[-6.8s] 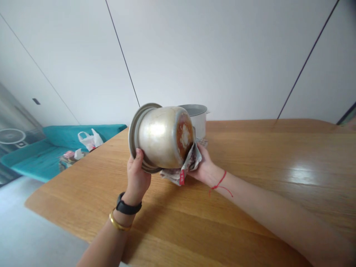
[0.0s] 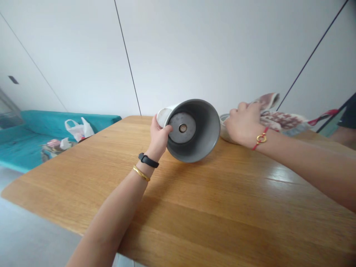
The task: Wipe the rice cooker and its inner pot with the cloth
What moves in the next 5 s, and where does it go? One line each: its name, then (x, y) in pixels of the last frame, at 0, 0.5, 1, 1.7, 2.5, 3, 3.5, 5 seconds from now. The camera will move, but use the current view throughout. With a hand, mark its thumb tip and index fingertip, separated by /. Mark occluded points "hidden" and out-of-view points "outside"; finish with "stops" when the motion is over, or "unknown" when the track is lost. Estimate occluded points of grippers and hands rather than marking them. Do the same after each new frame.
white rice cooker: (190, 131) (182, 127) (184, 127) (188, 128) (174, 129) (177, 130) (176, 126) (164, 86)
pink checkered cloth: (275, 116) (193, 107) (187, 126) (179, 148) (203, 130) (203, 124) (180, 148) (181, 138)
left hand: (172, 128)/(165, 113) (167, 119)/(157, 111) (162, 116)/(155, 112) (170, 117)/(160, 113) unknown
right hand: (231, 126)/(231, 129) (195, 118)/(198, 96) unknown

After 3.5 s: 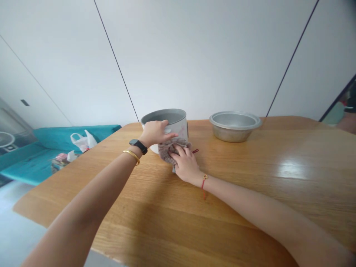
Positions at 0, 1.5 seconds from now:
white rice cooker: (165, 131) (145, 96)
pink checkered cloth: (172, 151) (170, 142)
left hand: (176, 133)/(165, 129) (113, 113)/(122, 115)
right hand: (175, 163)/(167, 156) (175, 126)/(168, 128)

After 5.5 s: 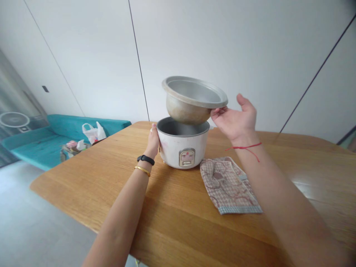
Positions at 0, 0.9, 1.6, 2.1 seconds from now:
metal inner pot: (194, 99) (179, 126) (223, 115) hidden
white rice cooker: (183, 144) (183, 144) (222, 130) hidden
left hand: (154, 122)/(163, 127) (152, 123)/(163, 124) (137, 141)/(141, 140) (141, 142)/(146, 142)
right hand: (237, 90)/(227, 100) (181, 144)/(187, 124) (228, 130)/(231, 125) unknown

